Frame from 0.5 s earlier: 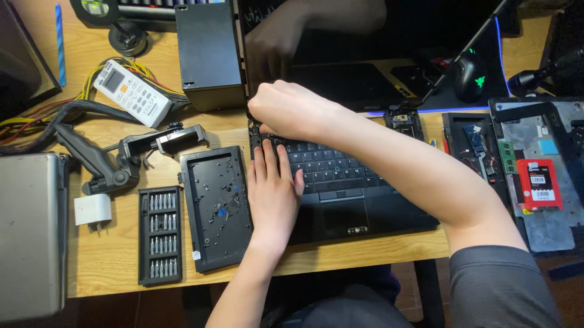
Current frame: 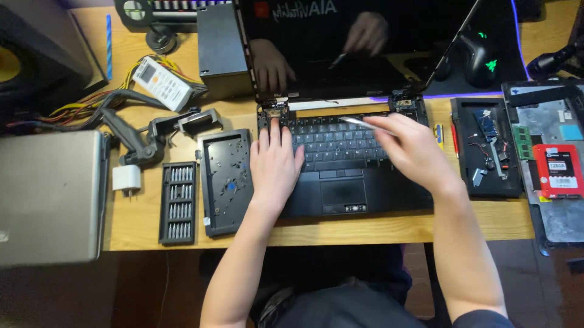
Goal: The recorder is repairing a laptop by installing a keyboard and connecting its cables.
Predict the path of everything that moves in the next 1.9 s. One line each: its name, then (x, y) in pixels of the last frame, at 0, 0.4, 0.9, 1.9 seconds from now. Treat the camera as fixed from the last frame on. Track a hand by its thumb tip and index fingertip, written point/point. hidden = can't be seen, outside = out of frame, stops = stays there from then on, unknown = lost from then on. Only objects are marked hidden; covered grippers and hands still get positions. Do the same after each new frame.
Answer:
silver precision screwdriver: (363, 124) (432, 146) (440, 154) (449, 155)
left hand: (301, 148)/(283, 127) (307, 151)/(288, 133) (342, 215)/(348, 184) (336, 210)/(336, 179)
right hand: (371, 138)/(364, 127) (445, 171)/(442, 154) (440, 182)/(435, 166) (403, 195)/(410, 183)

